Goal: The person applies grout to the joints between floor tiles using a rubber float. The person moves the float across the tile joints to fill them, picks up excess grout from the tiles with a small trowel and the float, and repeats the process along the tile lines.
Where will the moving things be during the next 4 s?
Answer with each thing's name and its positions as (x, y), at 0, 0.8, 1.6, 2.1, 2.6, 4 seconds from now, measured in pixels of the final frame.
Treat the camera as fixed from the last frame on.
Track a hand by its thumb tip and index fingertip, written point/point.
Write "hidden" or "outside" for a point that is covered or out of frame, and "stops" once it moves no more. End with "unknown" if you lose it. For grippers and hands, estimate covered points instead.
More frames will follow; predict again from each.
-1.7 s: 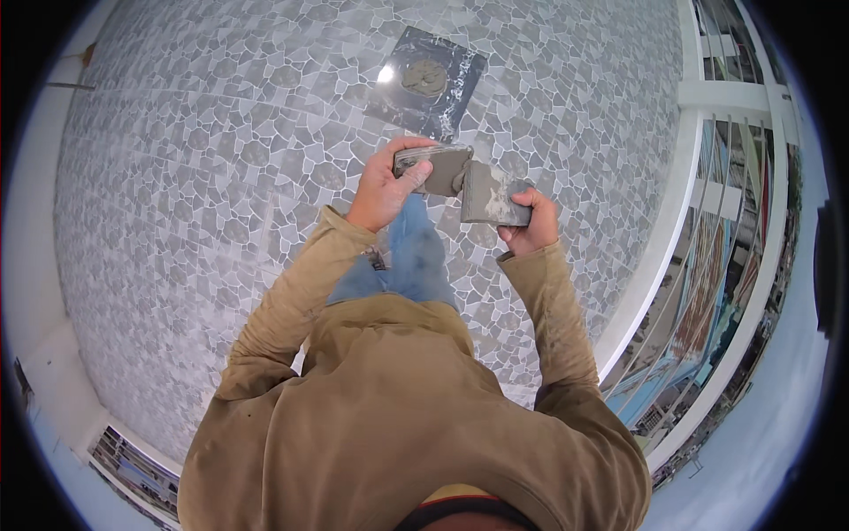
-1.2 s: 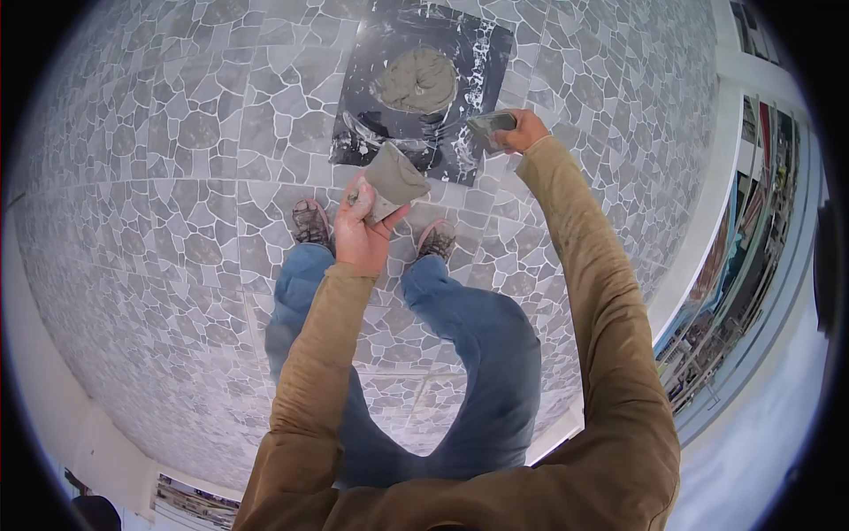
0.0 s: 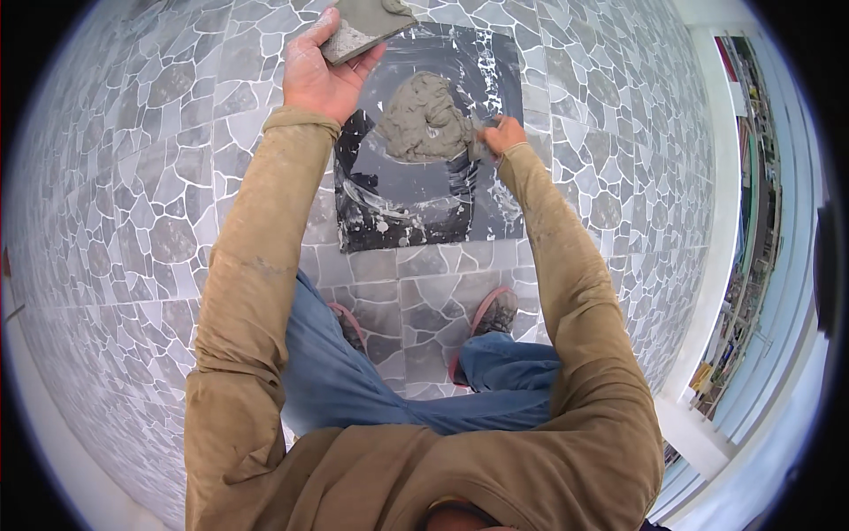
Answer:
dark rubber grout float: (483, 135) (533, 73) (526, 57) (470, 84) (465, 99) (439, 45)
grout-covered flat trowel pad: (365, 25) (440, 60) (448, 58) (387, 31) hidden (398, 24)
left hand: (332, 14)/(354, 10) (414, 35)/(434, 38) (412, 37)/(448, 46) (345, 19)/(383, 17) unknown
right hand: (485, 132)/(493, 122) (532, 89)/(529, 63) (513, 76)/(529, 44) (493, 94)/(475, 79) (485, 116)/(465, 100) (458, 56)/(437, 40)

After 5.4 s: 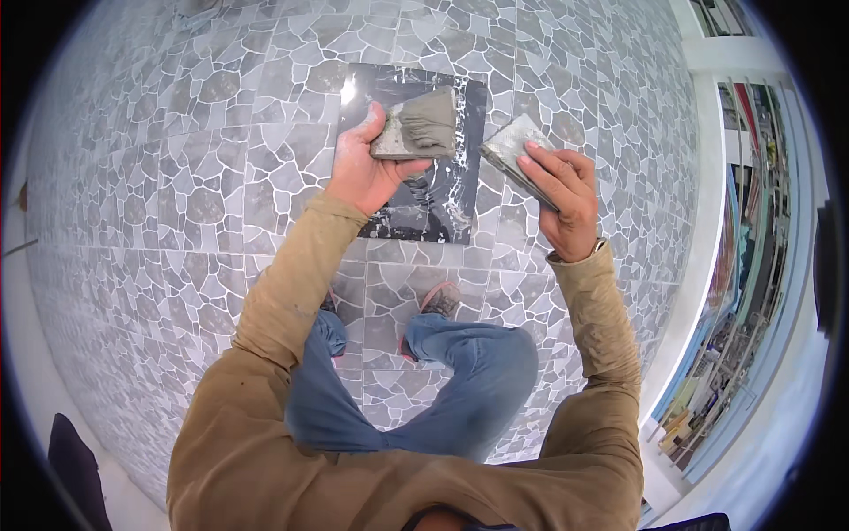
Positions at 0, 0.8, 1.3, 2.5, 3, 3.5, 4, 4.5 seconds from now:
dark rubber grout float: (523, 159) hidden outside outside outside outside outside (608, 524)
grout-covered flat trowel pad: (415, 127) hidden outside outside outside outside outside outside

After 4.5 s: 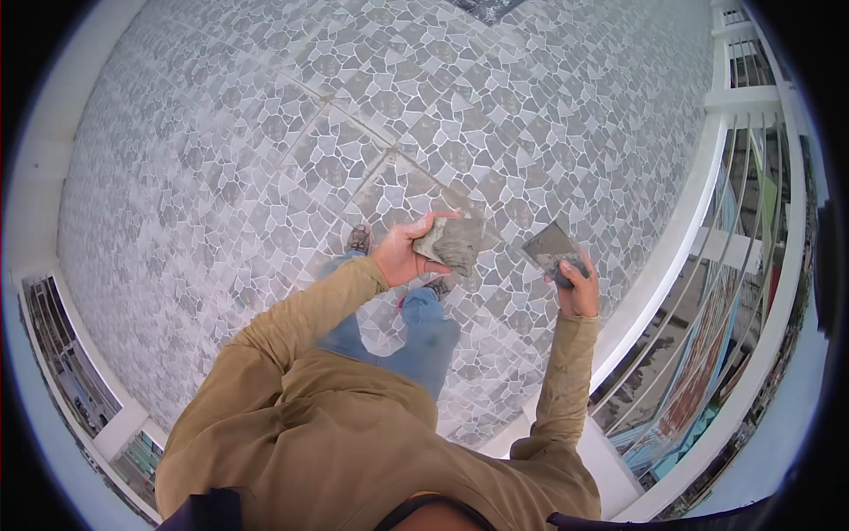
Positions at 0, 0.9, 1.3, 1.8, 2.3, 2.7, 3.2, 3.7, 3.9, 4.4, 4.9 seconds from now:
dark rubber grout float: (554, 252) (484, 243) (529, 275) (510, 267) (515, 252) (526, 261) (515, 250) (517, 250) (490, 233) (485, 237) (474, 241)
grout-covered flat trowel pad: (448, 243) (477, 227) (487, 208) (419, 157) (428, 158) (427, 161) (431, 171) (435, 169) (438, 173) (448, 199) (451, 191)
left hand: (428, 209)/(457, 216) (487, 217)/(487, 227) (490, 194)/(491, 206) (414, 157)/(426, 148) (421, 157)/(432, 149) (420, 156)/(433, 153) (427, 161)/(439, 165) (429, 158)/(440, 166) (432, 162)/(442, 170) (449, 184)/(449, 190) (453, 181)/(453, 188)
right hand: (566, 262)/(566, 237) (492, 256)/(484, 242) (527, 280)/(531, 271) (509, 274)/(515, 265) (509, 262)/(516, 250) (519, 267)/(526, 263) (508, 258)/(517, 247) (508, 255)/(514, 251) (488, 242)/(494, 237) (484, 248)/(483, 234) (479, 250)/(478, 241)

